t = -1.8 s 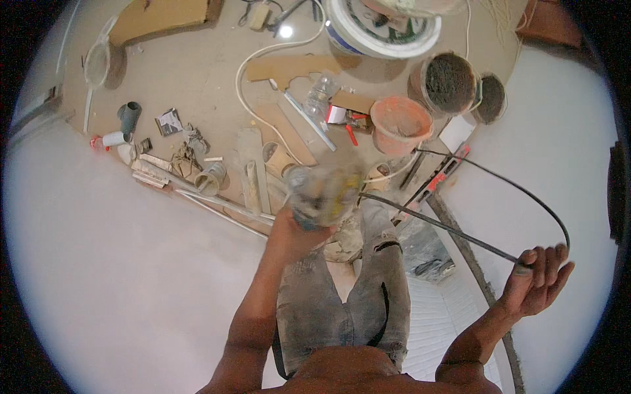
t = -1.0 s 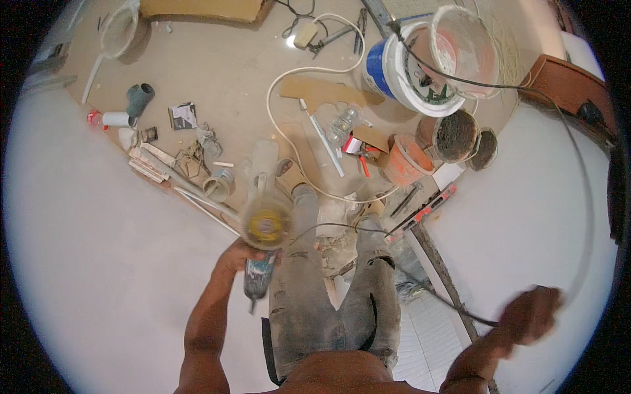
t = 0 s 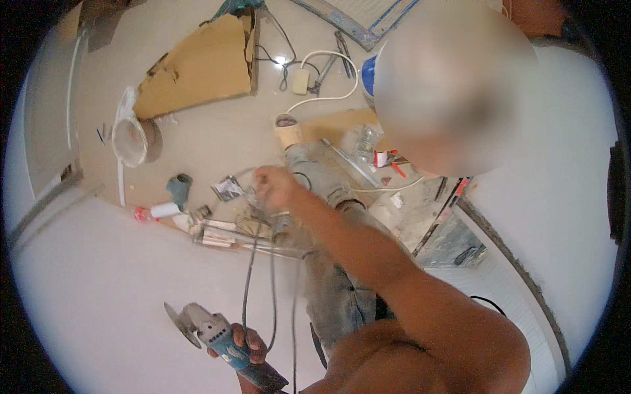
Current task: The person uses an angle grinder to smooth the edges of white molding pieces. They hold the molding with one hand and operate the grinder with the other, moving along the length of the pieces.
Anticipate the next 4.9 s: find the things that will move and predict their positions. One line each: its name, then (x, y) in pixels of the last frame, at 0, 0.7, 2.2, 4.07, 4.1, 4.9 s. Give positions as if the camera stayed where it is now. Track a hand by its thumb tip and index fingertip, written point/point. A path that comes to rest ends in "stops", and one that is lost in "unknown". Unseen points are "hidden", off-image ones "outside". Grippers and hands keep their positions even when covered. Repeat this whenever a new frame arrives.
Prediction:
teal angle grinder: (225, 345) (71, 278) (70, 189) (203, 139) (206, 134) (266, 79)
black power cord with plug: (256, 236) (325, 109) (231, 182) (278, 152) (279, 152) (263, 164)
cream extension socket block: (301, 81) (301, 81) (301, 81) (301, 81) (301, 81) (285, 83)
left hand: (208, 357)/(237, 350) (57, 271)/(83, 277) (59, 181)/(83, 194) (199, 144)/(197, 137) (205, 138)/(202, 132) (274, 80)/(267, 74)
right hand: (255, 172)/(259, 174) (363, 83)/(354, 91) (252, 210)/(244, 205) (292, 94)/(302, 99) (290, 93)/(302, 98) (275, 100)/(282, 99)

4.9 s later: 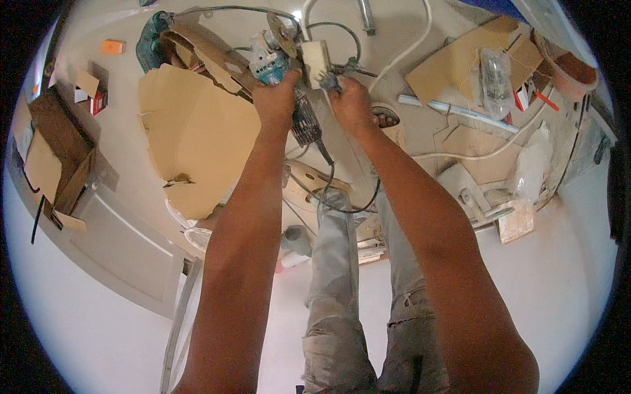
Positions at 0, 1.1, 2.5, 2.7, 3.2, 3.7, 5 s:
teal angle grinder: (284, 84) (272, 211) (240, 203) (240, 203) (240, 203) (240, 203) (267, 209)
black power cord with plug: (373, 195) (403, 143) (387, 144) (383, 153) (384, 150) (382, 154) (359, 152)
cream extension socket block: (315, 62) (339, 58) (328, 48) (327, 54) (328, 58) (329, 54) (339, 33)
left hand: (296, 72)/(280, 71) (271, 205)/(277, 198) (341, 82)/(303, 67) (334, 85)/(297, 69) (332, 91)/(297, 64) (336, 87)/(295, 64) (274, 192)/(278, 190)
right hand: (325, 93)/(332, 82) (374, 80)/(387, 84) (343, 74)/(336, 59) (337, 83)/(331, 68) (343, 89)/(344, 82) (340, 87)/(350, 79) (336, 62)/(340, 57)

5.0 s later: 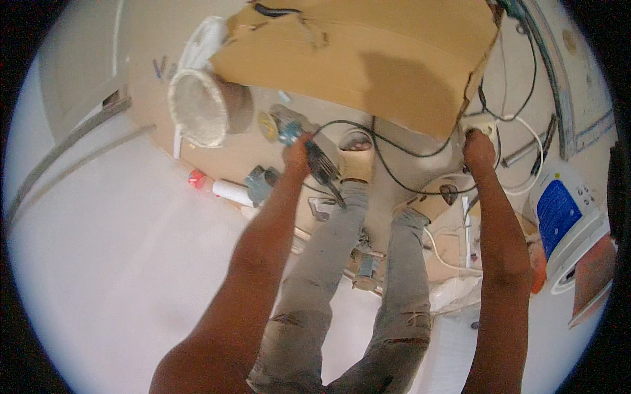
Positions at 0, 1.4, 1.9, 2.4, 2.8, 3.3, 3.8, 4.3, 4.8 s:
teal angle grinder: (299, 144) hidden hidden (34, 287) hidden hidden hidden (31, 100) hidden
black power cord with plug: (404, 187) hidden hidden (76, 350) (58, 289) hidden hidden hidden (62, 91)
white molded door panel: (84, 54) (84, 54) (84, 54) (84, 54) (84, 54) (84, 54) (84, 54) (84, 54) (84, 30)
left hand: (308, 133)/(307, 135) (201, 307)/(192, 281) (188, 315)/(191, 294) (158, 253)/(160, 244) (90, 225)/(92, 207) (33, 166)/(38, 133) (42, 141)/(53, 119) (55, 139)/(59, 113) (74, 115)/(69, 119)

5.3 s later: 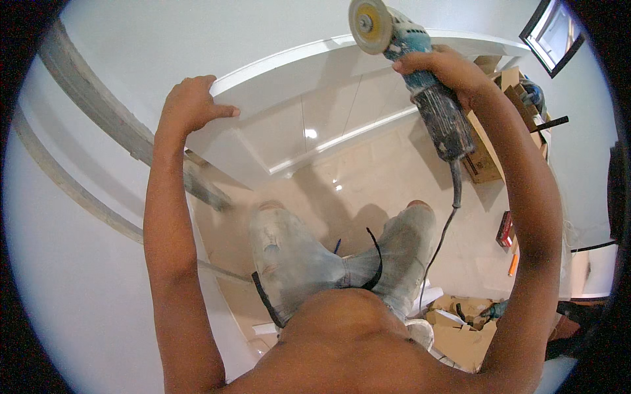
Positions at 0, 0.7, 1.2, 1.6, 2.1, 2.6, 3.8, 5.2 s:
teal angle grinder: (416, 71) (399, 67) (397, 65) (397, 66) (399, 67) (398, 67) (351, 84) (382, 83)
black power cord with plug: (439, 246) (430, 247) (430, 245) (430, 245) (430, 246) (430, 246) (400, 273) (401, 273)
left hand: (234, 117)/(213, 94) (238, 117)/(220, 94) (242, 118)/(221, 95) (241, 119)/(221, 96) (242, 118)/(222, 93) (242, 117)/(223, 95) (247, 115)/(226, 94) (247, 117)/(227, 97)
right hand: (396, 70)/(406, 73) (374, 66)/(389, 74) (372, 68)/(389, 74) (373, 69)/(389, 75) (375, 74)/(393, 74) (375, 75)/(391, 74) (323, 92)/(348, 89) (356, 92)/(375, 88)

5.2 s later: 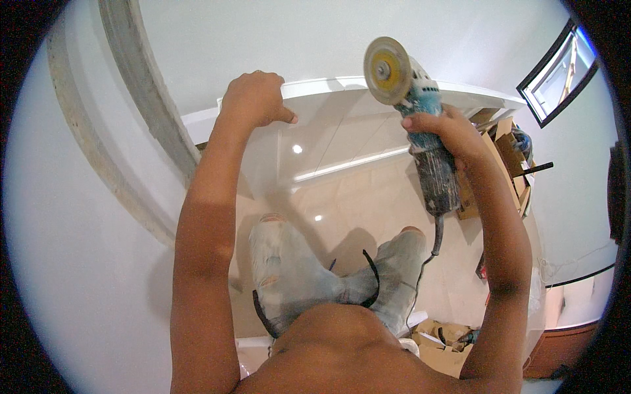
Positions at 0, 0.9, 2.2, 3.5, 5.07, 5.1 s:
teal angle grinder: (422, 120) (425, 205) (439, 204) (401, 122) (388, 120) (388, 121)
black power cord with plug: (420, 278) (390, 288) (509, 326) (496, 244) (492, 250) (492, 252)
white molded door panel: (350, 128) (381, 120) (393, 105) (378, 87) stops
left hand: (288, 124)/(271, 100) (275, 121)/(255, 94) (264, 130)/(248, 109) (275, 123)/(265, 110) stops
right hand: (405, 123)/(412, 123) (429, 201)/(415, 202) (449, 202)/(424, 212) (390, 133)/(411, 129) (384, 131)/(402, 129) (383, 132)/(401, 130)

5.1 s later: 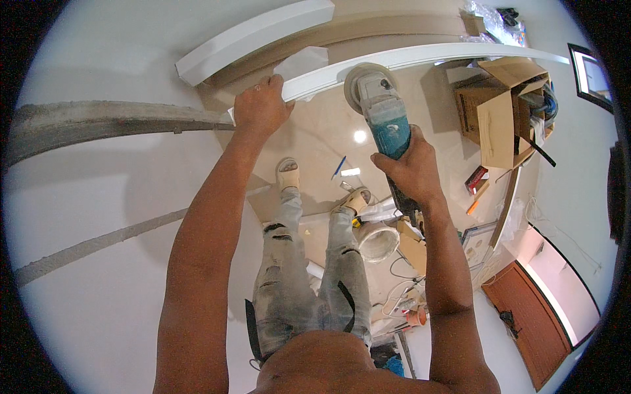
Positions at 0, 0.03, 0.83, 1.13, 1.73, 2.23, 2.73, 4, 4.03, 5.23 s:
teal angle grinder: (388, 133) (388, 133) (401, 128) (388, 129) (392, 130) (371, 148) (371, 145) (371, 137) stops
white molded door panel: (394, 57) (394, 57) (397, 53) (396, 53) (395, 53) (400, 56) (400, 56) (408, 57) stops
right hand: (378, 156)/(399, 137) (378, 156)/(399, 137) (385, 150)/(410, 132) (377, 153)/(397, 133) (379, 152)/(402, 136) (359, 168)/(380, 149) (360, 167)/(380, 147) (360, 160)/(379, 141) stops

